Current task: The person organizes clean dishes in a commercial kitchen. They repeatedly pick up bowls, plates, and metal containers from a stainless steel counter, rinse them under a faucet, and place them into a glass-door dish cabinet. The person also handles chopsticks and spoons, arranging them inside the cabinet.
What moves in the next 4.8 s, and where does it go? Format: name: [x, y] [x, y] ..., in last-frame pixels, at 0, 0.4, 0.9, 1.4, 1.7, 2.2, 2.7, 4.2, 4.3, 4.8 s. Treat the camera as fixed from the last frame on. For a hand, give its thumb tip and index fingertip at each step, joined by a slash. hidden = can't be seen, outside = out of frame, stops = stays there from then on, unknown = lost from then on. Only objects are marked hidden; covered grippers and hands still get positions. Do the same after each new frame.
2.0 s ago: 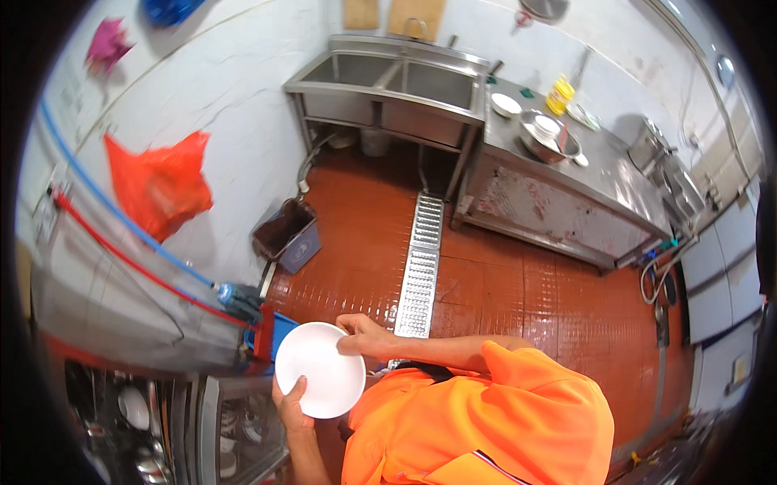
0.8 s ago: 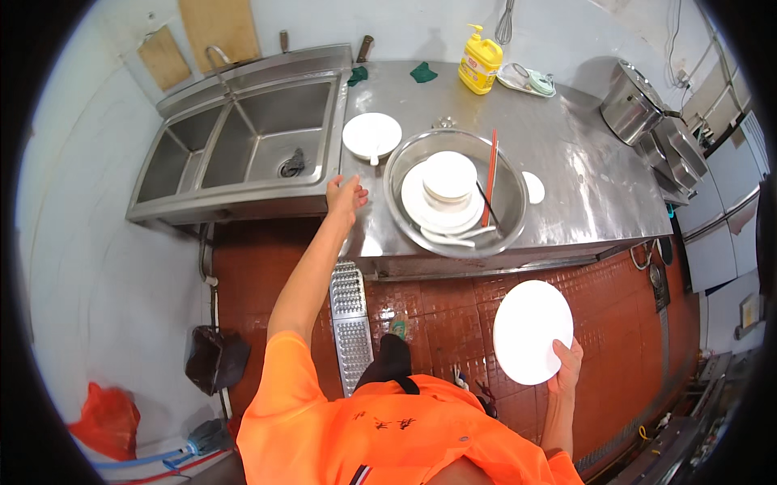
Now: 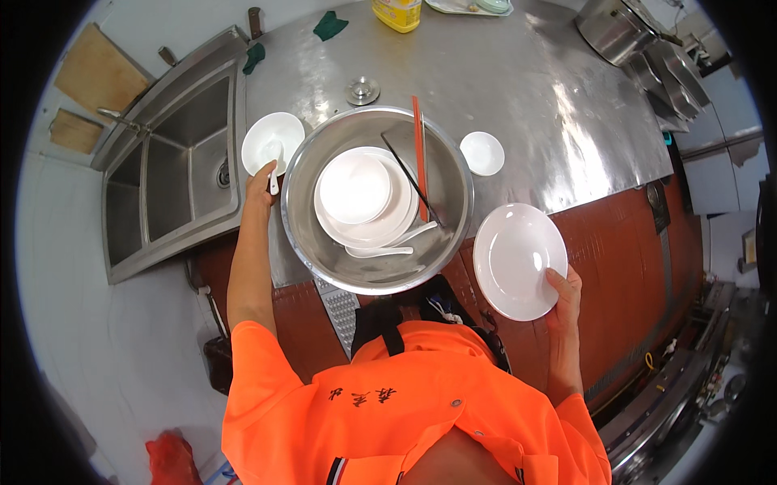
white plate: [520, 261] [519, 240] [476, 238] [396, 247] [356, 321] outside outside outside stops
left hand: [274, 163]/[274, 161] [263, 170]/[264, 173] [421, 271]/[441, 255] [379, 308]/[371, 286] [349, 363]/[341, 347] outside outside outside stops
right hand: [550, 270]/[544, 256] [552, 247]/[545, 232] [513, 229]/[502, 215] [467, 220]/[447, 207] [398, 310]/[368, 273] outside/[331, 478] outside outside stops

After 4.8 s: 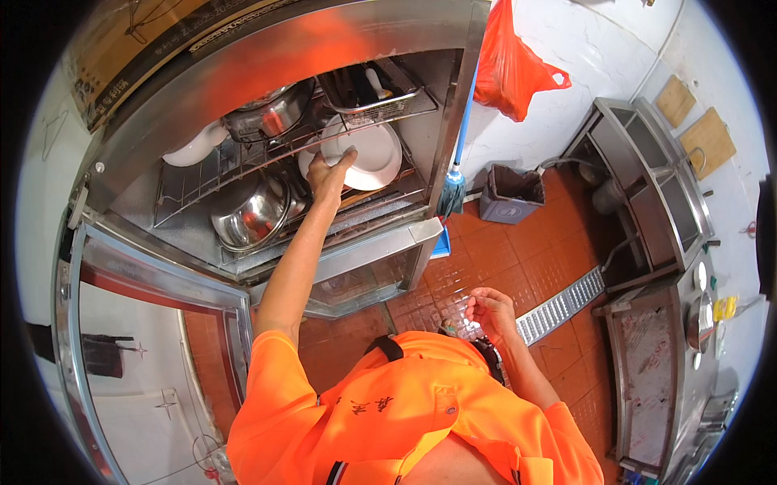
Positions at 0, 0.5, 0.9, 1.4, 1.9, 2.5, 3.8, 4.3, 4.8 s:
left hand: [356, 151]/[342, 147] [353, 164]/[348, 177] [353, 168]/[350, 178] [356, 161]/[351, 173] [354, 163]/[345, 175] [331, 175]/[323, 179] [642, 328]/[638, 332] [696, 272]/[689, 271] [685, 270]/[681, 271]
right hand: [480, 297]/[476, 294] [477, 299]/[473, 296] [479, 299]/[475, 297] [348, 239]/[336, 217] [317, 248]/[304, 225] [402, 283]/[390, 268] [648, 376]/[645, 372] [700, 362]/[698, 359] [707, 347]/[706, 344]

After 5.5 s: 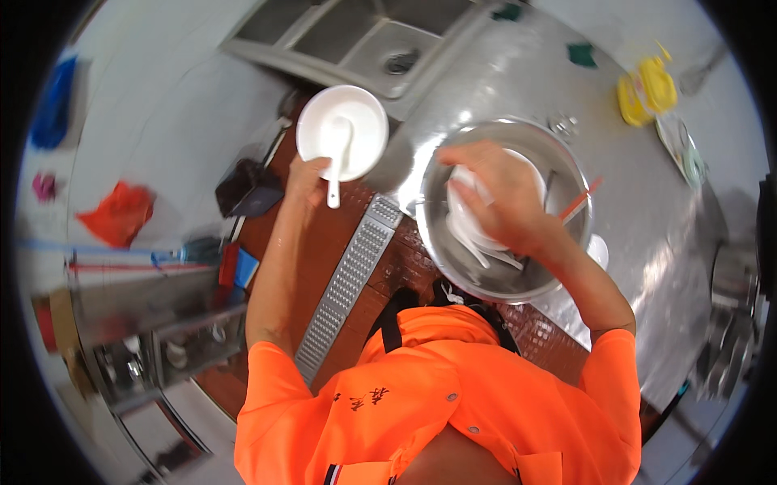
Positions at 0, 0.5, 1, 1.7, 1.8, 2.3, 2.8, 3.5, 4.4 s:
large white bowl: [342, 132] [252, 321] [246, 413] [178, 388] [174, 386] [150, 377] [140, 378] [132, 363] [132, 333]
white soup ladle spoon: [338, 155] [263, 356] [188, 387] [165, 371] [163, 367] [146, 367] [133, 348] [133, 342] [134, 342]
left hand: [330, 162]/[325, 141] [269, 334]/[256, 318] [261, 420]/[258, 410] [191, 393]/[194, 383] [185, 390]/[189, 381] [155, 379]/[157, 374] [142, 389]/[142, 380] [132, 371]/[133, 364] [128, 337]/[135, 335]
right hand: [460, 188]/[451, 160] [275, 352]/[262, 353] [193, 389]/[200, 388] [168, 378]/[171, 377] [166, 375]/[170, 373] [145, 367]/[151, 365] [136, 352]/[128, 340] [134, 339]/[121, 328] [136, 340]/[123, 328]

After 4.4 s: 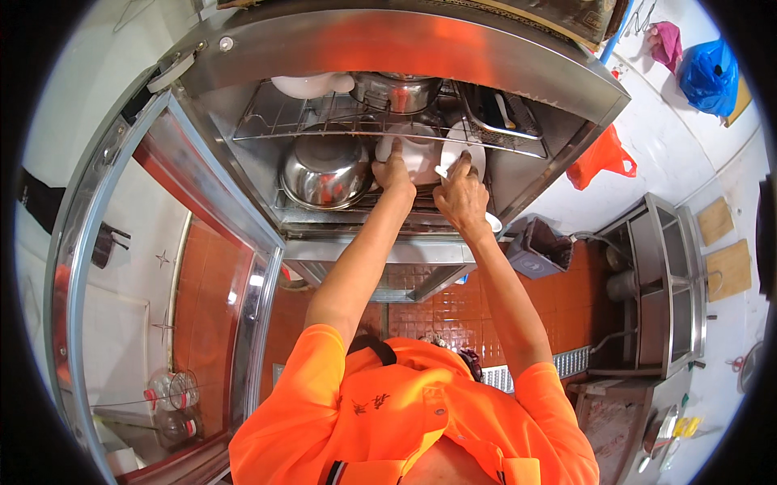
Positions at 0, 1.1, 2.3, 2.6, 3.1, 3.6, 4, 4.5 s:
white plate: [464, 150] [449, 158] [445, 162] [445, 165] stops
white soup ladle spoon: [469, 199] [459, 206] [461, 211] [463, 219] [474, 219] [473, 250] [440, 264] [472, 249]
left hand: [395, 138]/[389, 152] [403, 183]/[389, 158] [348, 183]/[347, 142] [344, 186]/[332, 143] [349, 195]/[328, 161] [446, 258]/[450, 257] [433, 251]/[440, 252] [398, 221]/[411, 238]
right hand: [444, 189]/[471, 154] [428, 193]/[449, 162] [428, 203]/[447, 175] [435, 206]/[452, 182] [459, 199]/[468, 187] [507, 222]/[493, 214] [475, 285]/[474, 273] [495, 274]/[477, 295]

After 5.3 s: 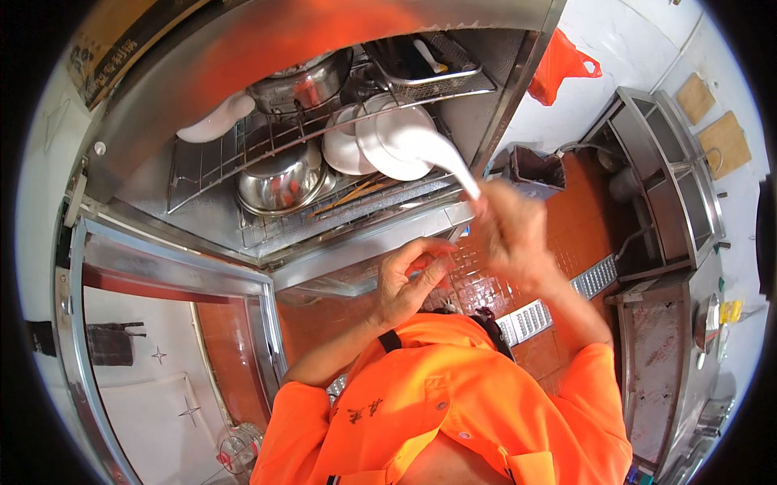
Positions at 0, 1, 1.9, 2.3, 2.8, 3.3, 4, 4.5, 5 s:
white plate: [395, 136] [395, 136] [395, 136] [395, 136] [395, 136] [395, 136] [399, 136] [419, 124] [414, 126]
white soup ladle spoon: [439, 156] [396, 38] [414, 46] stops
left hand: [445, 259]/[452, 248] [411, 281]/[418, 283] [461, 297]/[463, 302] [504, 353]/[504, 355] [544, 370]/[544, 371] [460, 285]/[466, 284] [394, 160]/[398, 161] [422, 152]/[417, 163] [415, 155]/[416, 163]
right hand: [474, 200]/[474, 196] [422, 40]/[424, 25] [484, 345]/[482, 340] [521, 377]/[518, 369] [561, 375]/[557, 373] [537, 348]/[535, 345] [527, 342]/[526, 339] stops

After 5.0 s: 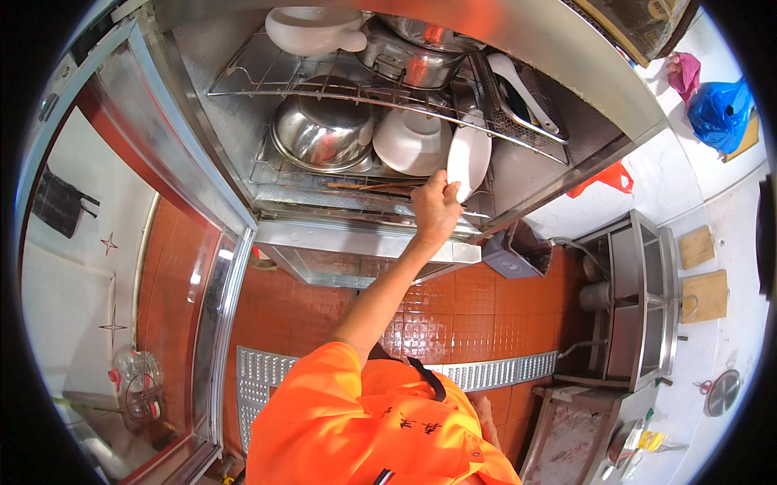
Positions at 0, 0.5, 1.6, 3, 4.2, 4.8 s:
white plate: [469, 155] [453, 155] [444, 155] [440, 145] [445, 153] [463, 140]
left hand: [455, 181]/[452, 189] [437, 178]/[438, 182] [390, 159]/[398, 159] [338, 329]/[340, 319] [383, 151]/[427, 123] [404, 126]/[429, 99]
right hand: [464, 397]/[463, 393] [461, 396]/[460, 394] [460, 399]/[459, 397] [455, 416]/[454, 412] [430, 190]/[453, 157] [452, 180]/[468, 169]

